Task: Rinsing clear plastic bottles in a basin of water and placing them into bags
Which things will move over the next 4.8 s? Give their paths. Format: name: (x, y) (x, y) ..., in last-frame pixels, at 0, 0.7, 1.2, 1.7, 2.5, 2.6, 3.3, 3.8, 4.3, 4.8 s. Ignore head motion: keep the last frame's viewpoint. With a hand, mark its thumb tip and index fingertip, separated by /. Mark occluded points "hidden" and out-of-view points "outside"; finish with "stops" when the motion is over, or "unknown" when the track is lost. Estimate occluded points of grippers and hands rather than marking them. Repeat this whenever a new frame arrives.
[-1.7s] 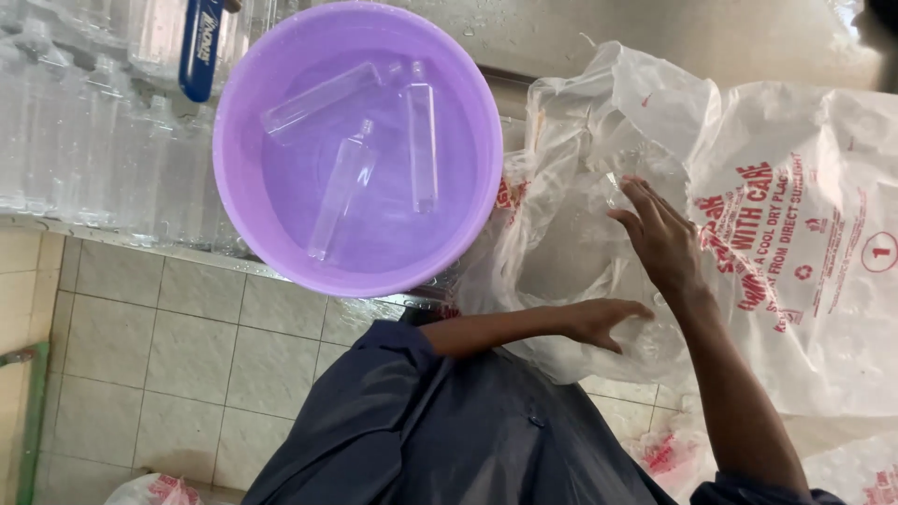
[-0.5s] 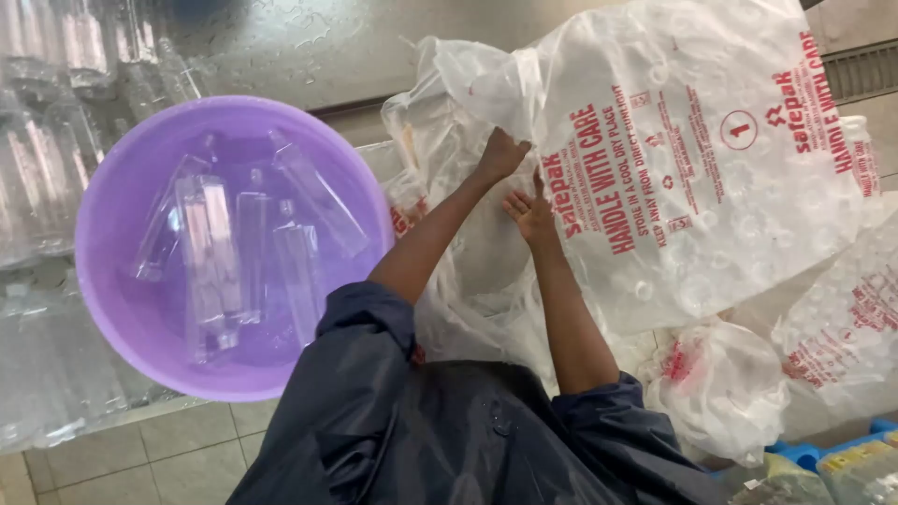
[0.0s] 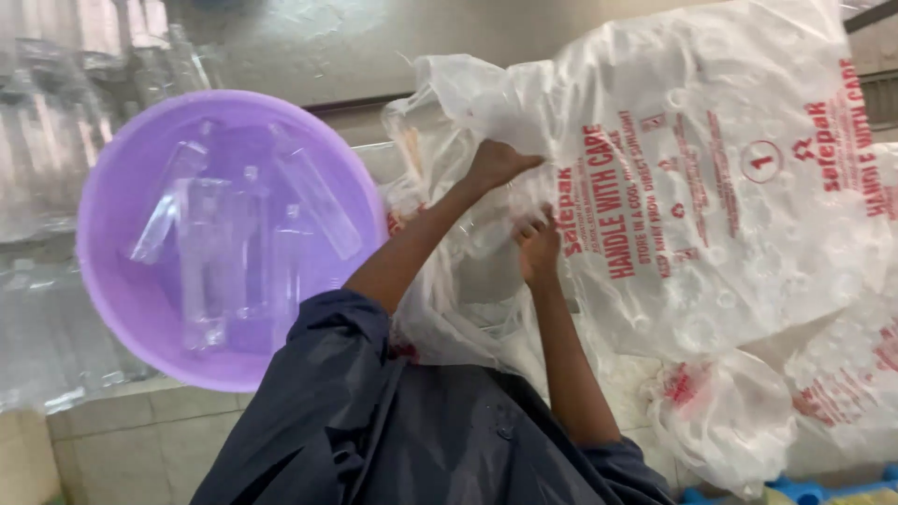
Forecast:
large plastic bag with red print: (652, 196) (652, 196) (646, 244) (677, 251) (666, 191) (668, 185) (665, 205) stops
clear plastic bottle: (530, 185) (216, 234) (253, 217) (253, 217) (253, 217) (253, 217) (253, 217) hidden hidden hidden
clear plastic bottle: (528, 224) (318, 241) (317, 240) (317, 240) (317, 240) (317, 240) hidden hidden hidden hidden
clear plastic bottle: hidden hidden hidden (630, 301) (506, 280) (509, 276) (498, 201) (241, 235) (246, 219) (246, 219)
clear plastic bottle: hidden hidden hidden hidden hidden hidden hidden (409, 210) (344, 211) (349, 212)
left hand: (564, 165)/(535, 137) (217, 262)/(158, 232) (579, 323)/(597, 303) (608, 324)/(629, 275) (523, 305)/(517, 253) (523, 305)/(519, 254) (506, 263)/(494, 185) (259, 318)/(211, 283) (286, 304)/(218, 287) (178, 332)/(155, 325)
right hand: (556, 212)/(544, 205) (376, 250)/(387, 206) (616, 326)/(623, 289) (641, 339)/(651, 287) (602, 208)/(662, 173) (604, 204)/(657, 169) (590, 297)/(626, 243) (453, 259)/(455, 237) (341, 298)/(383, 225) (357, 306)/(391, 236)

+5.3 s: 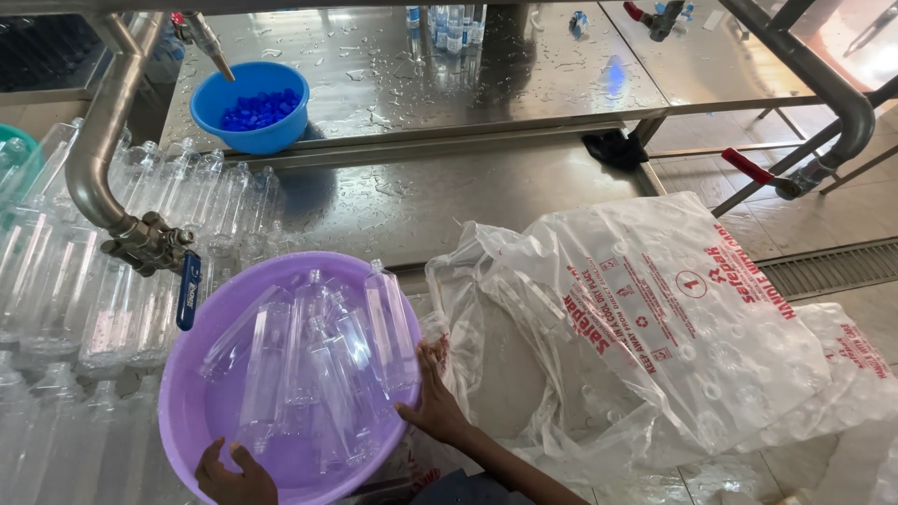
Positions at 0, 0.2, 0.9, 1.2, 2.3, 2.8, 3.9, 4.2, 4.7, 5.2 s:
left hand: (233, 444)/(219, 439) (232, 444)/(220, 438) (235, 439)/(226, 435) (239, 443)/(234, 434) (258, 444)/(255, 435) (259, 443)/(247, 431) stops
right hand: (393, 407)/(418, 347) (394, 405)/(417, 346) (396, 406)/(419, 346) (397, 403)/(418, 345) (401, 382)/(426, 346) stops

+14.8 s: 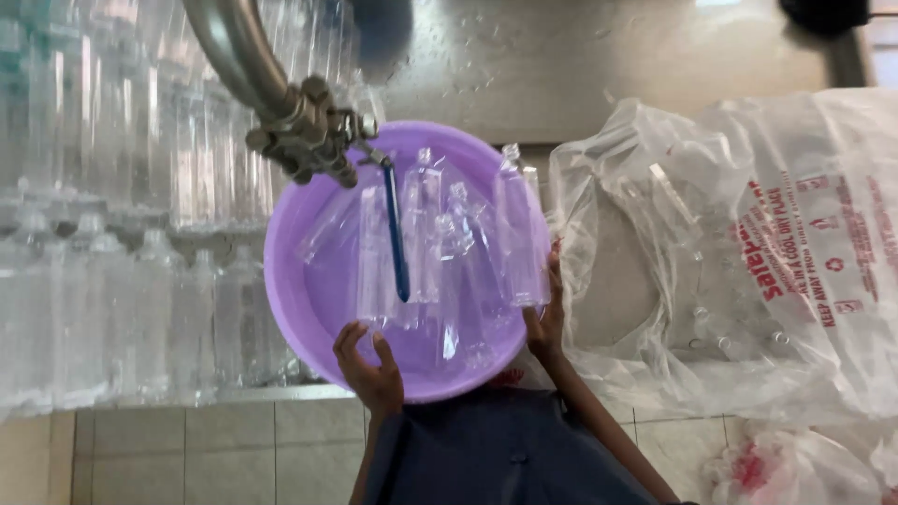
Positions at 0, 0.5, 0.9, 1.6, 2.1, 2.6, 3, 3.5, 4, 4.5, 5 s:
purple plastic basin: (407, 262) (396, 250) (401, 248) (412, 269) (463, 281) (509, 290) (520, 301) stops
clear plastic bottle: (519, 230) (519, 230) (519, 230) (519, 230) (519, 230) (519, 230) (519, 230) (621, 217) (639, 437) (562, 363) hidden
clear plastic bottle: hidden hidden hidden hidden hidden hidden (486, 297) (494, 307) (442, 438) (467, 374) hidden
left hand: (374, 337)/(364, 331) (372, 332)/(365, 325) (358, 335)/(330, 327) (286, 308)/(268, 296) (347, 352)/(325, 343) (419, 370)/(392, 364) (434, 365)/(390, 351) (473, 311)/(504, 294) (475, 425)/(458, 367) (514, 356)/(479, 346) (521, 312)/(475, 288)
right hand: (524, 299)/(548, 259) (519, 294)/(540, 255) (525, 297)/(546, 257) (529, 304)/(554, 247) (584, 293)/(575, 253) (619, 289)/(620, 256) (652, 307)/(672, 264) (614, 263)/(670, 203) (616, 448)/(614, 389) (527, 362)/(555, 349) (524, 315)/(553, 285)

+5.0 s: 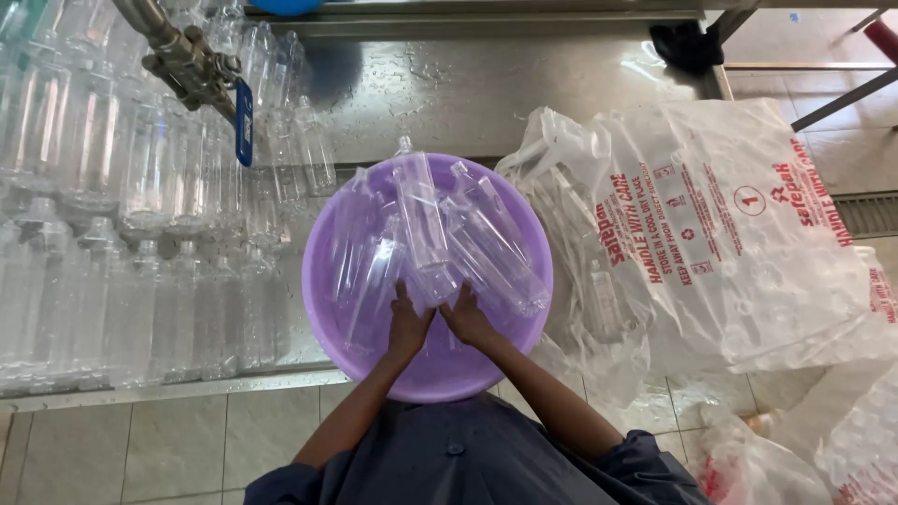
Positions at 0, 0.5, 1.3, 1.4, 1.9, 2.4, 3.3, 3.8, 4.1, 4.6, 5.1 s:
left hand: (435, 301)/(398, 284) (435, 296)/(404, 274) (438, 286)/(412, 279) (434, 281)/(410, 274) (434, 287)/(406, 265) (430, 285)/(410, 272) (429, 287)/(401, 270) (430, 292)/(409, 278) (429, 288)/(404, 274) (431, 301)/(406, 274) (427, 299)/(406, 275)
right hand: (437, 303)/(466, 279) (443, 302)/(448, 296) (441, 299)/(432, 295) (436, 296)/(431, 298) (424, 296)/(437, 295) stops

